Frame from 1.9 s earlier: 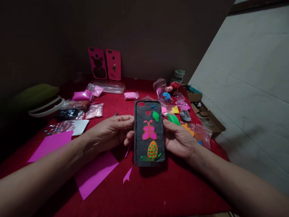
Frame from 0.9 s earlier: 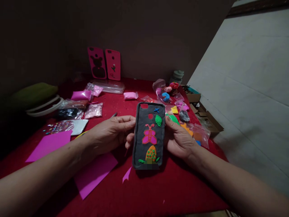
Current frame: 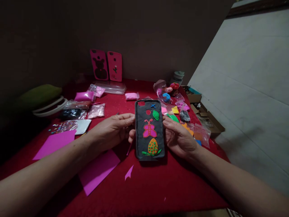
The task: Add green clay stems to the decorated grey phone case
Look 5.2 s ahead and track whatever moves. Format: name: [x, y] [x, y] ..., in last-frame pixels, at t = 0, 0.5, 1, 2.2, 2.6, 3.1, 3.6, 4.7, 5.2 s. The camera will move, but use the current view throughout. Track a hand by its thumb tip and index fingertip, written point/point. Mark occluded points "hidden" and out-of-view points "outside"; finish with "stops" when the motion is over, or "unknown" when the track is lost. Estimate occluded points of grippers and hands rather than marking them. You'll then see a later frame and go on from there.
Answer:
decorated grey phone case: [150, 130] [151, 131] [150, 131] [151, 141] [152, 144] [154, 147] [152, 149] [149, 144] [148, 142]
left hand: [139, 118]/[140, 124] [139, 119]/[141, 126] [136, 119]/[142, 124] [134, 115]/[139, 123] [136, 117]/[142, 126] [139, 119]/[141, 129] [137, 118]/[140, 129] [134, 115]/[137, 125] [133, 114]/[137, 121]
right hand: [161, 121]/[153, 116] [161, 116]/[150, 116] [161, 117]/[151, 116] [154, 130]/[152, 127] [155, 128]/[147, 129] [157, 126]/[157, 130] [159, 124]/[156, 132] [158, 125]/[160, 131] [159, 125]/[160, 130]

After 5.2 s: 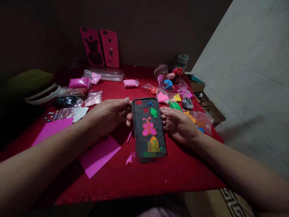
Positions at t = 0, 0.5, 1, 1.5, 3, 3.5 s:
decorated grey phone case: [149, 128] [149, 128] [149, 128] [148, 129] [153, 135] [152, 137]
left hand: [132, 100]/[136, 108] [132, 100]/[137, 108] [132, 101]/[135, 108] [133, 102]/[136, 108] [135, 112]/[136, 115] [126, 127]/[132, 127]
right hand: [159, 111]/[161, 116] [159, 111]/[163, 117] [158, 112]/[158, 116] [156, 114]/[152, 112] [157, 110]/[158, 107] [158, 110]/[158, 104]

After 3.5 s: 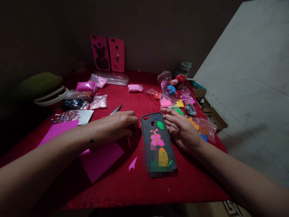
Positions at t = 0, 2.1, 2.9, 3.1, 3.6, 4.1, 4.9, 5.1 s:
plastic bag of green clay: [178, 111] [182, 107] [166, 136] [167, 137] [189, 138] [188, 137] [182, 113] [177, 114]
small piece of green clay: hidden hidden hidden hidden hidden hidden [162, 97] [155, 110]
left hand: [130, 132]/[136, 132] [140, 119]/[140, 123] [151, 133]/[158, 135] [155, 135]/[157, 135] [179, 121]/[176, 122] [176, 114]/[171, 125] [159, 99]/[162, 105] [155, 112]/[156, 119]
right hand: [163, 116]/[163, 110] [180, 115]/[179, 101] [171, 141]/[164, 127] [170, 141]/[165, 127] [175, 128]/[174, 127] [175, 125]/[181, 130] [176, 102]/[178, 102] [173, 103]/[174, 103]

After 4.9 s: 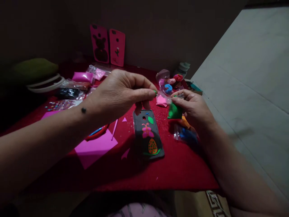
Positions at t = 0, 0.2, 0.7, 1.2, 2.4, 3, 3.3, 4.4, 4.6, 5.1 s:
plastic bag of green clay: [175, 110] [171, 112] [170, 110] [169, 107] stops
small piece of green clay: [156, 92] [149, 105] [150, 116] [151, 119] [162, 116] [161, 116] [161, 118] [163, 116] stops
left hand: [154, 94]/[156, 100] [150, 107]/[149, 113] [151, 119]/[148, 123] [152, 118]/[151, 123] [132, 90]/[130, 95] [140, 103]/[140, 107] [145, 109]/[143, 117] [142, 106]/[141, 112] [141, 103]/[140, 112] [140, 104]/[135, 113]
right hand: [170, 99]/[172, 100] [168, 101]/[169, 101] [150, 119]/[151, 115] [155, 119]/[152, 121] [160, 115]/[161, 116] [159, 117]/[158, 109] [157, 123]/[155, 111] [162, 116]/[162, 112] [164, 113]/[162, 114] [164, 111]/[162, 115]

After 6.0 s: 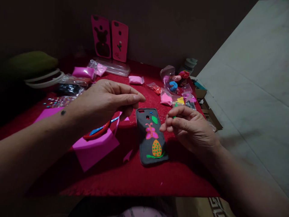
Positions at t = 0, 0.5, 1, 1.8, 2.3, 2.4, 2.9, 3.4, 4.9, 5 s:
small piece of green clay: [174, 118] [175, 118] [175, 117] [163, 111] [157, 108] [157, 109] hidden hidden [162, 109] [163, 109]
left hand: [144, 101]/[138, 112] [143, 101]/[136, 111] [144, 101]/[137, 112] [143, 99]/[139, 108] [134, 85]/[129, 94] [134, 86]/[128, 95] [136, 89]/[132, 97] [131, 89]/[132, 96] stops
right hand: [170, 120]/[173, 115] [174, 115]/[172, 118] [171, 117]/[171, 117] [167, 117]/[167, 112] [152, 108]/[154, 104] [153, 109]/[153, 107] [153, 115]/[159, 113] [157, 112]/[157, 112] [160, 109]/[158, 109] [160, 109]/[159, 109]

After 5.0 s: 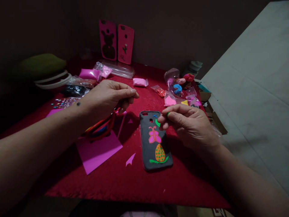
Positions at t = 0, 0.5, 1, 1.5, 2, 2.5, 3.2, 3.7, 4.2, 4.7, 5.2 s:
right hand: [165, 113]/[165, 113] [167, 112]/[166, 111] [165, 116]/[170, 115] [166, 114]/[168, 114] [165, 114]/[171, 111] [171, 113]/[173, 113] [168, 113]/[168, 112] [167, 116]/[173, 116] [166, 113]/[166, 113] [167, 113]/[174, 116] [164, 115]/[163, 116]

